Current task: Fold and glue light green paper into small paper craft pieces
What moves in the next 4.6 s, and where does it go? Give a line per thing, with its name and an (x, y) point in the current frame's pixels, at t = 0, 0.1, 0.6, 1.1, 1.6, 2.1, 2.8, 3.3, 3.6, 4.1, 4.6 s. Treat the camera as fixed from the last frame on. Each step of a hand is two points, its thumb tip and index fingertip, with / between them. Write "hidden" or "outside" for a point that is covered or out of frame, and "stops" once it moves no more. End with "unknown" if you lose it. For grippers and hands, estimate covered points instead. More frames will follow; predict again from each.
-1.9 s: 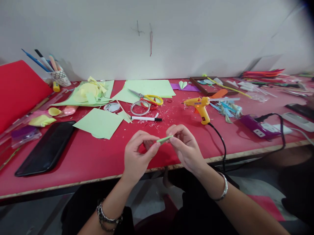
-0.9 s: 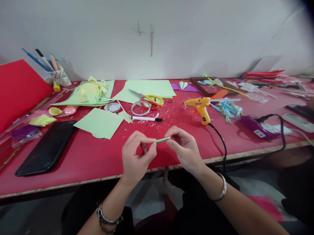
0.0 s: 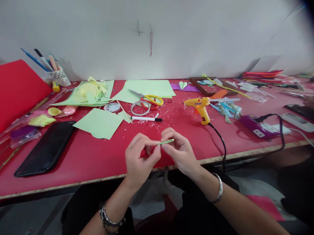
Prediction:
small folded light green paper piece: (167, 142) (166, 141) (163, 139) (160, 136) (159, 133) (157, 135) (155, 135) (162, 141) (163, 141) (160, 137) (156, 137)
left hand: (157, 144)/(158, 148) (155, 144)/(158, 147) (156, 143)/(159, 144) (157, 140)/(158, 144) (157, 140)/(156, 142) (156, 139)/(154, 143) (157, 141)/(152, 146) (162, 146)/(155, 150) (162, 145)/(156, 150) (157, 140)/(154, 145) (154, 141)/(152, 147)
right hand: (162, 144)/(163, 144) (163, 143)/(163, 142) (162, 141)/(162, 142) (160, 139)/(162, 137) (160, 138)/(161, 136) (158, 141)/(157, 138) (158, 143)/(159, 156) (158, 146)/(158, 150) (162, 142)/(162, 147) (161, 139)/(163, 132) (168, 137)/(161, 129)

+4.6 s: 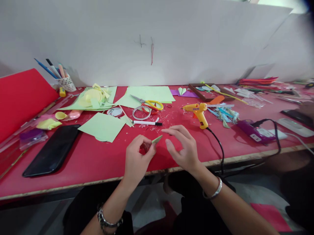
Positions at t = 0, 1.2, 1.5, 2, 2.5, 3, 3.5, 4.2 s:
right hand: (168, 140)/(162, 132) (166, 138)/(162, 137) (165, 140)/(162, 140) (167, 138)/(166, 139) (169, 136)/(165, 137) (169, 137)/(162, 136) (172, 136)/(168, 135) (167, 138)/(161, 135)

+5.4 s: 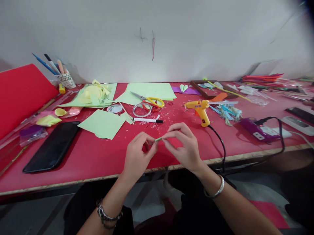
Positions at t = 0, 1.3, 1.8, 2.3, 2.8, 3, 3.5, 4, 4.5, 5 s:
small folded light green paper piece: (158, 139) (155, 134) (153, 133) (159, 137) (152, 133) (158, 137) (158, 141) (160, 140) (160, 143) (161, 140)
left hand: (155, 142)/(154, 147) (150, 138)/(149, 143) (149, 137)/(146, 142) (154, 140)/(152, 144) (149, 136)/(146, 141) (153, 140)/(152, 145) (157, 142)/(155, 148) (158, 143)/(155, 148) (158, 144)/(154, 149) (157, 142)/(158, 144)
right hand: (167, 138)/(163, 139) (172, 131)/(174, 133) (175, 130)/(167, 140) (163, 138)/(162, 142) (188, 119)/(180, 127) (173, 130)/(168, 130) (164, 141)/(156, 138) (163, 141)/(158, 138) (166, 141)/(162, 141) (163, 141)/(160, 141)

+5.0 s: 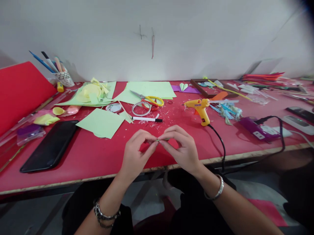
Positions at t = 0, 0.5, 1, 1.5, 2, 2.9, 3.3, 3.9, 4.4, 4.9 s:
left hand: (156, 142)/(157, 143) (155, 143)/(157, 144) (154, 142)/(156, 143) (152, 142)/(154, 145) (153, 142)/(154, 144) (155, 139)/(153, 132) (157, 141)/(162, 134) (156, 143)/(162, 136) (154, 142)/(153, 141) (151, 140)/(152, 139)
right hand: (162, 141)/(159, 141) (164, 141)/(160, 142) (164, 139)/(160, 140) (164, 139)/(160, 134) (166, 138)/(162, 138) (161, 143)/(157, 141) (162, 142)/(159, 135) (165, 139)/(162, 138) (162, 142)/(159, 141) (162, 140)/(158, 141)

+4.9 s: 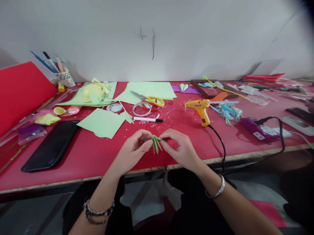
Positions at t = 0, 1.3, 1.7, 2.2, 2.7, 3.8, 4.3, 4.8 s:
thin light green paper strip: (126, 112) (126, 112) (126, 112) (123, 109) (140, 116) (151, 137) stops
left hand: (152, 140)/(153, 139) (151, 146)/(151, 146) (149, 144)/(149, 140) (147, 144)/(147, 142) (148, 143)/(147, 144) (149, 142)/(149, 142) stops
right hand: (163, 141)/(159, 141) (158, 148)/(156, 149) (152, 137)/(151, 139) (126, 117)/(129, 113) (154, 121)/(152, 122) (158, 144)/(155, 143) (157, 141)/(156, 142) (156, 142)/(153, 141)

